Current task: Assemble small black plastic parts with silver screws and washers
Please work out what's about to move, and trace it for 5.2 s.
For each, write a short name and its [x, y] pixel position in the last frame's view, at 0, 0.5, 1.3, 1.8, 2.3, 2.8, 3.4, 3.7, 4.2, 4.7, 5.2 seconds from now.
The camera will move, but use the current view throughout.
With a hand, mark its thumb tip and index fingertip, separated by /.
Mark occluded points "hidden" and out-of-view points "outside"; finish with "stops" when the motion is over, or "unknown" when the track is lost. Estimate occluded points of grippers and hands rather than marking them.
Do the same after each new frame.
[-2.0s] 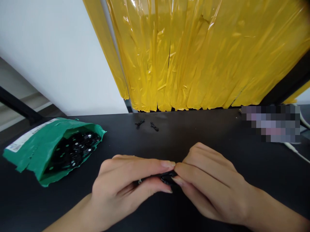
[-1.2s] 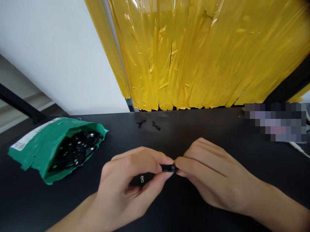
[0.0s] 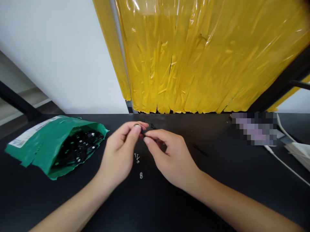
black plastic hinged part: [144, 131] [133, 124] [154, 146] [148, 141] [144, 138] [145, 141] [151, 147] [152, 150] [152, 153] [153, 161] [156, 159]
small silver washer: [138, 161] [138, 161] [163, 142] hidden hidden hidden hidden hidden hidden [153, 155] hidden
left hand: [141, 125]/[146, 127] [136, 123]/[137, 129] [158, 144]/[155, 162] [152, 142]/[147, 154] [148, 140]/[135, 151] [149, 143]/[141, 152] [158, 153]/[150, 163] [157, 156]/[151, 166] [156, 159]/[151, 169] [158, 170]/[148, 182] [163, 166]/[158, 177]
right hand: [149, 141]/[145, 145] [133, 158]/[138, 155] [162, 143]/[163, 145] [159, 161]/[159, 162] [141, 170]/[136, 169] [146, 161]/[144, 165] [156, 147]/[153, 148] [154, 150]/[152, 149] [153, 152]/[151, 153] [155, 163]/[153, 169] [157, 158]/[153, 159]

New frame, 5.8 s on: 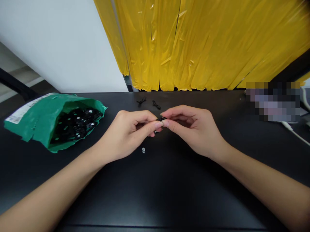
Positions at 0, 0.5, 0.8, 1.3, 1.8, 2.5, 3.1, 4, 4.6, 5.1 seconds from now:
black plastic hinged part: [161, 120] [164, 128] [162, 132] [161, 133] [156, 125] [150, 115] [149, 114] [157, 120] [158, 122] [155, 131]
small silver screw: hidden hidden hidden hidden hidden hidden [160, 139] [160, 119] [159, 121] [159, 122]
left hand: [163, 125]/[159, 133] [168, 127]/[165, 141] [169, 127]/[165, 145] [166, 133]/[164, 142] [150, 107]/[147, 115] [151, 116]/[151, 114] [154, 117]/[151, 115] [159, 122]/[158, 121] [161, 127]/[163, 127] [162, 125]/[164, 127]
right hand: [162, 124]/[162, 117] [164, 134]/[171, 140] [163, 138]/[163, 137] [165, 136]/[163, 135] [158, 139]/[151, 132] [159, 133]/[157, 139] [163, 136]/[160, 131] [162, 119]/[161, 123] [165, 124]/[161, 125] [170, 123]/[162, 126]

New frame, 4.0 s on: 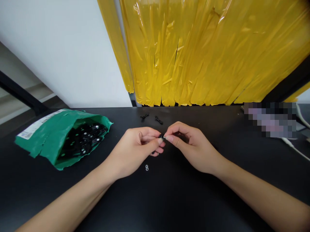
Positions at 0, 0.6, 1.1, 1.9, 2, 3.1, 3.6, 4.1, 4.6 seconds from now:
black plastic hinged part: [161, 137] [162, 139] [160, 148] [161, 153] [161, 154] [167, 152] [165, 153] [167, 153] [165, 153]
small silver screw: [165, 137] [164, 139] [163, 140] hidden hidden [169, 149] [169, 150] [170, 150] hidden
left hand: [163, 139]/[162, 138] [165, 144]/[167, 144] [166, 142]/[168, 144] [169, 148]/[171, 152] [169, 148]/[171, 152] [171, 152]/[170, 156] stops
right hand: [166, 136]/[165, 141] [169, 141]/[166, 143] [174, 141]/[166, 143] [175, 147]/[165, 150] [176, 145]/[166, 150] [173, 153]/[167, 151] [175, 150]/[167, 154] [171, 156]/[169, 151] [175, 149]/[168, 154]

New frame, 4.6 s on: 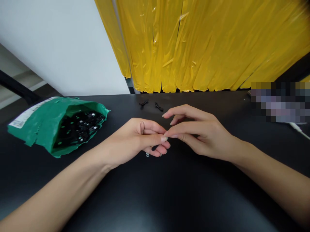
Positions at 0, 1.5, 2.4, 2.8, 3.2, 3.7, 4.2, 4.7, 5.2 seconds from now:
black plastic hinged part: [165, 139] [166, 138] [163, 132] [166, 134] [170, 125] [169, 124] [168, 123] [170, 129] [172, 131]
small silver screw: hidden hidden [165, 126] [170, 128] [168, 124] [166, 120] [169, 121] [168, 122] [167, 124]
left hand: [171, 137]/[172, 140] [172, 139]/[171, 141] [170, 131]/[169, 133] [172, 130]/[169, 138] [165, 114]/[161, 120] [172, 134]/[165, 125] [173, 132]/[165, 124] [173, 122]/[168, 134] [171, 121]/[169, 133]
right hand: [176, 134]/[168, 139] [172, 139]/[170, 138] [172, 133]/[160, 123] [171, 136]/[167, 128] [170, 128]/[168, 119] [170, 125]/[163, 108] [169, 126]/[164, 106] [169, 128]/[165, 123] [173, 127]/[172, 123]

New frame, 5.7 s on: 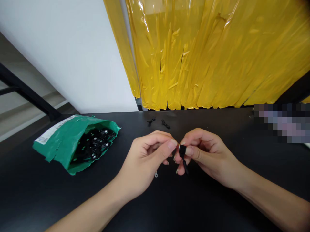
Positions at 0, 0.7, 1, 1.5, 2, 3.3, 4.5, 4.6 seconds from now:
left hand: [181, 143]/[181, 156] [187, 152]/[183, 152] [189, 150]/[184, 160] [187, 150]/[180, 158] [179, 144]/[181, 160] [188, 154]/[186, 162] [186, 152]/[186, 158] [186, 152]/[186, 155]

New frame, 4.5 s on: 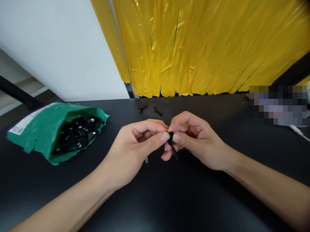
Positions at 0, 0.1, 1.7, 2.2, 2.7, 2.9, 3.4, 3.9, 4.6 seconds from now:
black plastic hinged part: [171, 139] [171, 139] [152, 122] [92, 123] hidden hidden hidden hidden hidden
left hand: [174, 136]/[174, 142] [174, 137]/[173, 140] [153, 112]/[155, 120] [89, 119]/[95, 122] [91, 86]/[92, 75] [132, 81]/[87, 42] [144, 101]/[140, 96] [144, 102]/[140, 98] [146, 105]/[147, 107]
right hand: [171, 136]/[173, 133] [172, 136]/[173, 132] [173, 114]/[171, 116] [180, 107]/[180, 115] [170, 131]/[166, 133] [170, 131]/[167, 132] [174, 125]/[171, 127] [191, 140]/[199, 144] [201, 152]/[191, 149]

